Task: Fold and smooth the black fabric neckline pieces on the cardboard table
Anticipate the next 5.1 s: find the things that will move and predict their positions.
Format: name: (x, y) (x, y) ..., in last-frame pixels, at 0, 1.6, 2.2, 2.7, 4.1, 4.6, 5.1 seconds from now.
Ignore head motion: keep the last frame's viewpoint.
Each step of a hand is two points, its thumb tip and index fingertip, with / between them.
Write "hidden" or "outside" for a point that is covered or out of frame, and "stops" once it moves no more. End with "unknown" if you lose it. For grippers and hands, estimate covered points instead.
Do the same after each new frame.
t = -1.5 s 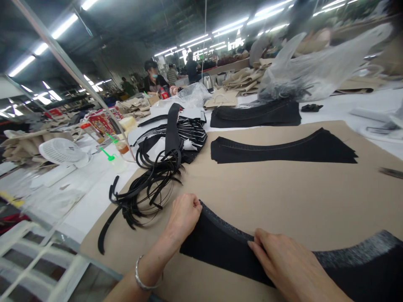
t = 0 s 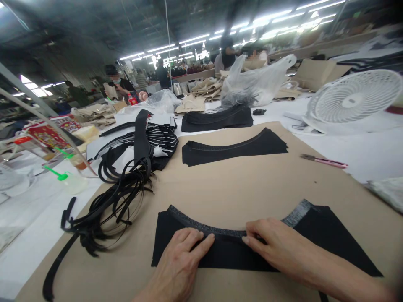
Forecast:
black fabric neckline panel with grey curved edge: (232, 254) (254, 253) (262, 253) (265, 255) (280, 253) stops
narrow black fabric strip: (233, 238) (249, 238) (245, 240) (248, 242) (265, 239) stops
left hand: (198, 250)/(215, 236) (233, 260)/(247, 243) (233, 252)/(250, 241) (238, 248)/(256, 242) (272, 246)/(286, 236) unknown

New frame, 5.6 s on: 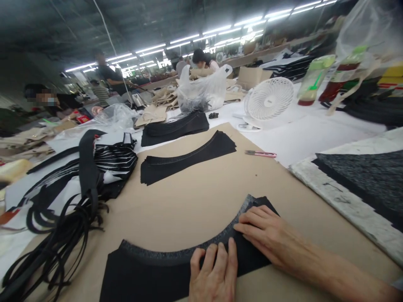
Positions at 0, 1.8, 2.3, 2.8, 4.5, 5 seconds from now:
black fabric neckline panel with grey curved edge: (205, 268) (177, 282) (224, 233) (229, 250) (203, 263) (209, 266)
narrow black fabric strip: (195, 257) (191, 248) (215, 225) hidden hidden hidden
left hand: (230, 263)/(232, 240) (217, 287)/(220, 259) (217, 287)/(223, 259) (208, 289)/(220, 268) (124, 229)/(120, 234) (100, 276)/(98, 260)
right hand: (249, 231)/(237, 233) (210, 231)/(215, 243) unknown

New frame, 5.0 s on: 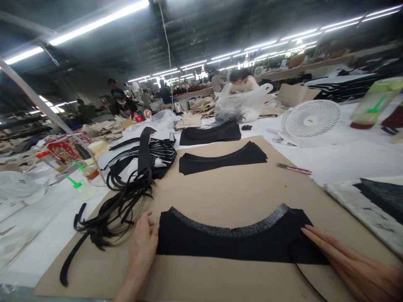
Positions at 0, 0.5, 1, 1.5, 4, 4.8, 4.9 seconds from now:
black fabric neckline panel with grey curved edge: (232, 246) (233, 246) (238, 245) (240, 245) (235, 237) stops
narrow black fabric strip: (301, 271) (301, 271) (301, 271) (301, 271) (197, 239) (204, 227) (205, 227)
left hand: (158, 222)/(155, 213) (193, 238)/(201, 233) (222, 223)/(228, 221) (227, 226)/(232, 224) (171, 218)/(170, 221) (172, 212)/(174, 215) (172, 213)/(174, 215)

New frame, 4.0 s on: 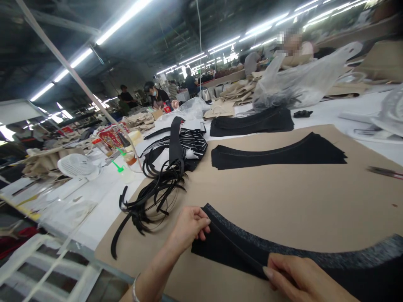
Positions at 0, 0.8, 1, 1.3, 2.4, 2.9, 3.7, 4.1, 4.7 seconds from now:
black fabric neckline panel with grey curved edge: (315, 275) (315, 275) (315, 275) (315, 275) (323, 273) (322, 274) (314, 273) (305, 277) (296, 274)
narrow black fabric strip: (264, 272) (268, 252) (267, 251) (267, 250) (271, 243) (271, 242) (275, 244) (287, 253) (307, 255)
left hand: (210, 220)/(208, 223) (208, 211)/(211, 215) (208, 212)/(211, 215) (207, 212)/(210, 216) (206, 213)/(210, 217) (206, 213)/(210, 218) (230, 228)/(241, 227) (247, 260)/(258, 246) (256, 260)/(268, 249)
right hand: (261, 268)/(279, 292) (268, 251)/(281, 274) (268, 252)/(281, 273) (267, 249)/(278, 273) (274, 246)/(277, 261) (275, 245)/(279, 262) (274, 247)/(279, 260) (279, 251)/(288, 257) (322, 262)/(332, 278)

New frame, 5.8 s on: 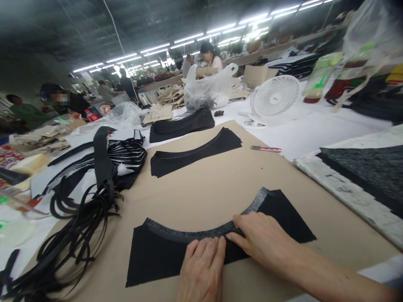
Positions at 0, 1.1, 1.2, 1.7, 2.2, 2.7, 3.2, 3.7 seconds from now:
black fabric neckline panel with grey curved edge: (217, 247) (221, 246) (220, 246) (222, 245) (223, 247) (232, 242) stops
narrow black fabric strip: (213, 237) (213, 238) (213, 238) (216, 237) (217, 237) (219, 235) stops
left hand: (222, 261)/(228, 239) (225, 248)/(234, 233) (226, 248)/(235, 233) (227, 245)/(236, 233) (223, 244)/(235, 233) (244, 239)/(251, 223) (243, 235)/(250, 222) (243, 235)/(251, 222)
right hand: (233, 230)/(241, 235) (251, 222)/(254, 222) (254, 219)/(257, 221) (254, 210)/(257, 215) (253, 215)/(259, 209) (266, 202)/(264, 199) (272, 197)/(266, 195) (272, 196)/(267, 197)

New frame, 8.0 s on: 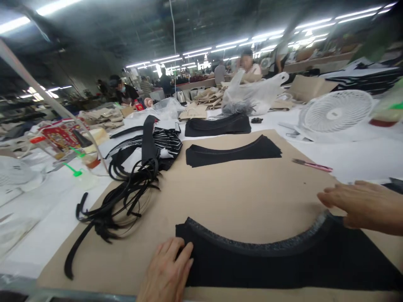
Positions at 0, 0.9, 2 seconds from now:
black fabric neckline panel with grey curved edge: (277, 270) (264, 264) (257, 261)
narrow black fabric strip: (264, 254) (260, 250) (253, 253)
left hand: (189, 257)/(193, 246) (190, 228)/(193, 225) (181, 238)/(194, 230)
right hand: (336, 202)/(321, 201) (206, 235)/(203, 233) (207, 238)/(194, 235)

